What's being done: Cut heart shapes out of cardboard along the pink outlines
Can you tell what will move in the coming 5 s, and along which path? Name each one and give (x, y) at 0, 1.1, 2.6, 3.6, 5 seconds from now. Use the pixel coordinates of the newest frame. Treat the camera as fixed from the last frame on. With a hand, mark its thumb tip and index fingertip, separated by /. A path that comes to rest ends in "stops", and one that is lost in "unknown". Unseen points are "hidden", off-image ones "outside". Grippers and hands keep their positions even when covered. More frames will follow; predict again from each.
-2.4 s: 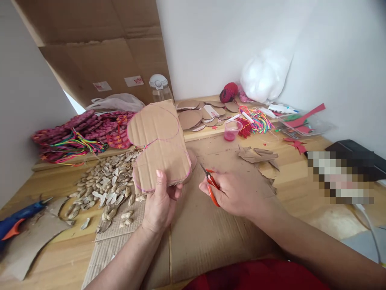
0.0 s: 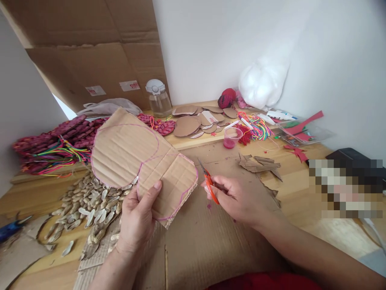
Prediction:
cardboard piece with pink heart outlines: (145, 165) (154, 169) (157, 168) (156, 168) (159, 168)
orange-handled scissors: (209, 183) (213, 194) (215, 195) (214, 197) (220, 195)
left hand: (159, 181)/(155, 170) (166, 185)/(164, 176) (167, 186)/(165, 176) (166, 186)/(164, 177) (168, 187)/(168, 180)
right hand: (208, 187)/(210, 197) (205, 194)/(218, 204) (205, 193)/(222, 205) (204, 191)/(218, 206) (206, 194)/(221, 204)

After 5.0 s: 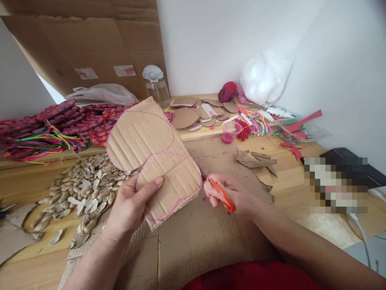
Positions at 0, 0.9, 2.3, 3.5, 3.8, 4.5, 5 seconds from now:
left hand: (163, 179)/(163, 172) (163, 179)/(161, 171) (164, 180)/(164, 174) (165, 181)/(166, 175) (164, 181)/(163, 179) stops

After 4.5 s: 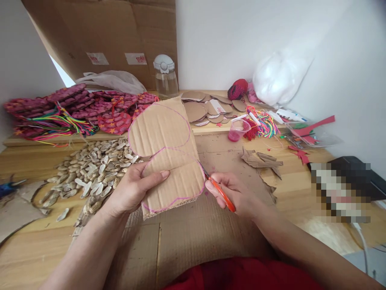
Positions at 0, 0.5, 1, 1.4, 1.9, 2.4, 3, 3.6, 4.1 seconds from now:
cardboard piece with pink heart outlines: (166, 154) (166, 154) (165, 154) (167, 157) (167, 157) (168, 155) (169, 161) stops
orange-handled scissors: (217, 188) (217, 188) (217, 189) (214, 191) (214, 190) (211, 189) (211, 193) stops
left hand: (170, 173)/(169, 171) (169, 173)/(168, 170) (167, 173)/(168, 167) (167, 176)/(169, 171) (168, 176)/(169, 170) (169, 173)/(170, 165) (172, 177)/(173, 174) (171, 177)/(172, 175) (173, 179)/(172, 180)
right hand: (205, 182)/(223, 196) (206, 182)/(223, 196) (204, 183)/(223, 197) (202, 187)/(220, 198) (203, 185)/(221, 198) (201, 186)/(219, 198) (199, 188)/(217, 201) (198, 193)/(216, 204) (199, 192)/(216, 205)

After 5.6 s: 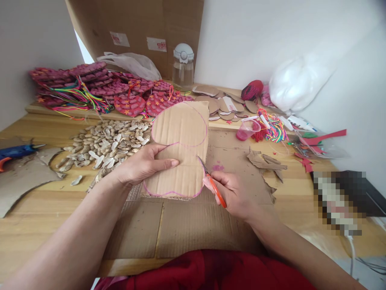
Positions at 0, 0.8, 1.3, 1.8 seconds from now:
cardboard piece with pink heart outlines: (180, 148) (180, 147) (175, 143) (207, 136)
orange-handled scissors: (211, 183) (213, 185) (233, 163) (245, 158)
left hand: (179, 162)/(180, 161) (178, 161)/(180, 158) (173, 157)/(175, 153) (162, 133)/(174, 139)
right hand: (203, 177)/(217, 196) (199, 187)/(217, 194) (219, 159)/(223, 173) (233, 150)/(235, 156)

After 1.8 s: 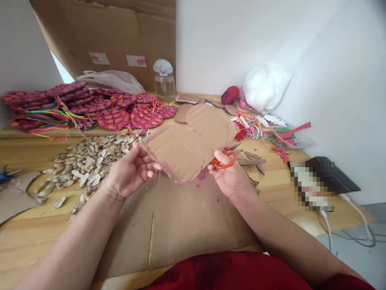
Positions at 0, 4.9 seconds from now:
cardboard piece with pink heart outlines: (189, 141) (179, 153)
orange-handled scissors: (226, 157) (204, 193)
left hand: (146, 144)/(159, 148) (157, 158)/(152, 153)
right hand: (214, 152)/(217, 157) (190, 193)/(208, 200)

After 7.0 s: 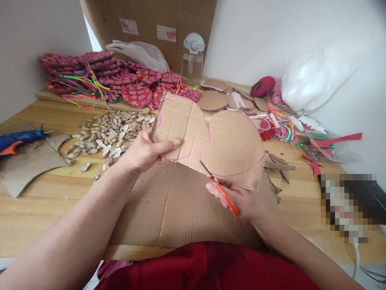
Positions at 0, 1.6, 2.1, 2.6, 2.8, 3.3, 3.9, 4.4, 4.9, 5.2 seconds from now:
orange-handled scissors: (220, 189) (220, 186) (221, 185) (221, 183) (221, 182) (223, 182) (223, 182) (224, 180) stops
left hand: (181, 144)/(176, 135) (182, 145)/(176, 140) (183, 144)/(180, 135) (183, 143)/(180, 134) (184, 143)/(181, 133) (186, 147)/(182, 139) (187, 147)/(183, 142) (188, 147)/(184, 143) (190, 148)/(185, 152) (190, 148)/(186, 146)
right hand: (204, 186)/(220, 197) (206, 182)/(216, 194) (208, 179)/(215, 190) unknown

